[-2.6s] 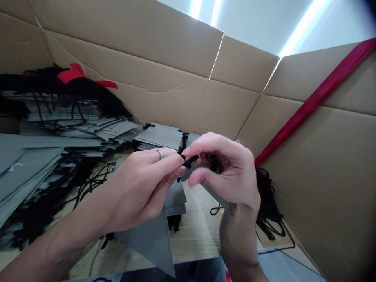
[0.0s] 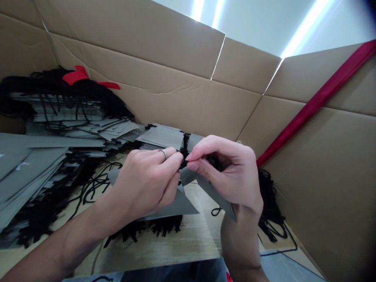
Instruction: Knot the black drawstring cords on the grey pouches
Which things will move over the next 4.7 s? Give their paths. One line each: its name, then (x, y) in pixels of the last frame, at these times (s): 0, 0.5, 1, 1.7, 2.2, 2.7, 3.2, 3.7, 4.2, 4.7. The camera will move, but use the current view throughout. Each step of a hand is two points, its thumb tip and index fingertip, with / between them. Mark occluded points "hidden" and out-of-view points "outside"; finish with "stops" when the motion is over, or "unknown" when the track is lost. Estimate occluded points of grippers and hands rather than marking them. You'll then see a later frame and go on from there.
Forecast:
grey drawstring pouch: (164, 202) (169, 213) (174, 209) (172, 209) hidden (172, 206) (176, 207) hidden hidden hidden
grey INTEX drawstring pouch: (214, 193) (212, 188) (220, 200) (211, 192) (204, 185) (215, 193) (227, 210) (227, 207) (222, 219) (222, 220)
left hand: (172, 165)/(172, 179) (183, 168)/(174, 190) (177, 168)/(176, 185) (179, 167)/(172, 187) (194, 161)/(188, 163) (183, 154)/(184, 161) (187, 153)/(176, 155) (190, 155)/(178, 153) (188, 148)/(178, 151) (188, 152)/(176, 153)
right hand: (180, 169)/(186, 161) (187, 154)/(194, 161) (177, 181)/(187, 166) (189, 156)/(186, 166) (218, 166)/(206, 141) (189, 170)/(194, 146) (196, 158)/(197, 157) (201, 156)/(201, 158) (194, 170)/(196, 169) (195, 166)/(198, 166)

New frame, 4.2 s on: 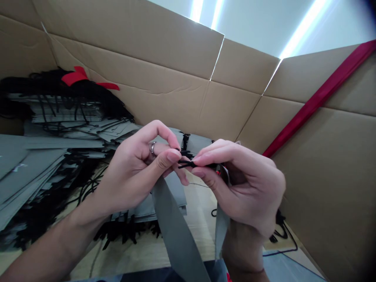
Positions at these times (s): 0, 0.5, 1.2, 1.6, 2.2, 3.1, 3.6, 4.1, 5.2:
grey drawstring pouch: (176, 229) (167, 232) (157, 234) (177, 231) (155, 167) (147, 191) (147, 189) (145, 192) (145, 192)
grey INTEX drawstring pouch: hidden hidden hidden hidden hidden (199, 148) (199, 148) (199, 146) (197, 139)
grey INTEX drawstring pouch: (222, 219) (221, 221) (211, 215) (211, 183) (222, 185) (204, 196) (200, 198) (217, 183) (212, 181)
left hand: (187, 148)/(177, 152) (187, 153)/(175, 154) (189, 156)/(177, 155) (189, 163)/(189, 150) (160, 141)/(155, 134) (155, 173)/(149, 167) unknown
right hand: (193, 171)/(195, 170) (194, 167)/(197, 167) (184, 171)/(192, 154) (200, 141)/(203, 145) (195, 150)/(198, 151) (173, 183)/(176, 166) (170, 185)/(166, 165) (191, 159)/(193, 155) (194, 141)/(195, 132)

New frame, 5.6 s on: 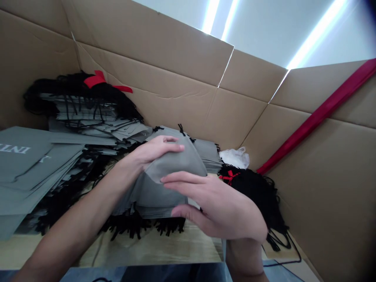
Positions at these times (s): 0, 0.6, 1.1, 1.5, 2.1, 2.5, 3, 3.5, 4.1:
grey INTEX drawstring pouch: (177, 161) (178, 154) (181, 199) (184, 209) (197, 204) (203, 202) (202, 206) (210, 207) (194, 212)
grey INTEX drawstring pouch: (225, 249) (240, 212) (231, 216) (218, 194) hidden hidden hidden hidden hidden
right hand: (169, 211)/(162, 190) (216, 159)/(221, 136) (192, 165)/(195, 158) (201, 158)/(199, 161) (199, 161)/(199, 159) (199, 165)/(198, 162) (199, 164)/(194, 163) (197, 169)/(196, 168) (198, 168)/(193, 162)

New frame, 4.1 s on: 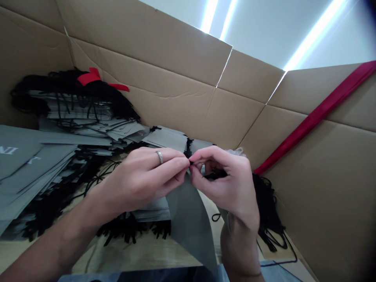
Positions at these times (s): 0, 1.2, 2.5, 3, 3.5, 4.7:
grey INTEX drawstring pouch: (191, 219) (189, 224) (161, 228) (148, 236) (166, 215) (192, 224)
grey INTEX drawstring pouch: hidden (222, 213) (225, 212) (216, 204) (216, 201) (215, 204)
left hand: (185, 167)/(186, 175) (186, 167)/(188, 175) (192, 175)/(185, 187) (186, 178)/(177, 190) (191, 171)/(187, 178) (189, 187)/(184, 174)
right hand: (196, 170)/(191, 164) (198, 167)/(197, 167) (185, 189)/(193, 180) (186, 189)/(197, 175) (190, 175)/(201, 158) (191, 174)/(194, 176)

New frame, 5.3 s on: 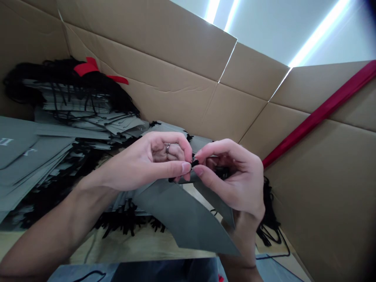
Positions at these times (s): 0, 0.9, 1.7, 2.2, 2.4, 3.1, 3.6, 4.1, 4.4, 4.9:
grey INTEX drawstring pouch: (185, 215) (190, 219) (161, 211) (155, 214) (154, 220) (151, 235) (156, 217) (168, 213) (154, 224) (156, 219)
grey INTEX drawstring pouch: (216, 200) (224, 206) (216, 195) (222, 200) (222, 202) (216, 204) (220, 196) (215, 202) (228, 200) (216, 196)
left hand: (193, 171)/(189, 166) (197, 174)/(187, 169) (185, 162)/(183, 178) (186, 161)/(186, 173) (185, 160)/(185, 177) (189, 175)/(185, 196) (185, 163)/(178, 178) (185, 164)/(180, 183) (185, 164)/(180, 182) (180, 165)/(179, 184)
right hand: (187, 174)/(195, 160) (186, 180)/(192, 164) (199, 164)/(202, 166) (187, 171)/(192, 164) (190, 169)/(193, 167) (190, 196)/(199, 178) (189, 170)/(201, 158) (200, 156)/(205, 162) (190, 184)/(200, 153) (186, 176)/(193, 173)

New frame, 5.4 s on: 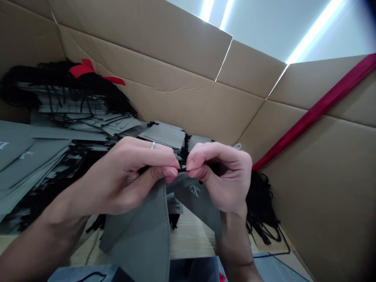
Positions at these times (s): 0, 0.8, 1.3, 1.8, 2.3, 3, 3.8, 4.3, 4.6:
grey INTEX drawstring pouch: (138, 235) (152, 227) (151, 227) (154, 198) (156, 181) (171, 189) (188, 193) (195, 202) (183, 205)
grey INTEX drawstring pouch: (200, 200) (205, 198) (209, 202) (212, 218) (219, 201) (222, 202) (225, 202) (223, 203) (222, 208)
left hand: (176, 165)/(169, 184) (186, 151)/(183, 166) (188, 152)/(184, 166) unknown
right hand: (183, 168)/(189, 170) (206, 159)/(225, 152) (205, 156)/(219, 151) (171, 178)/(168, 146) (181, 157)/(186, 154) (192, 152)/(195, 155) (192, 154)/(192, 152) (193, 162)/(191, 159) (191, 168)/(187, 166)

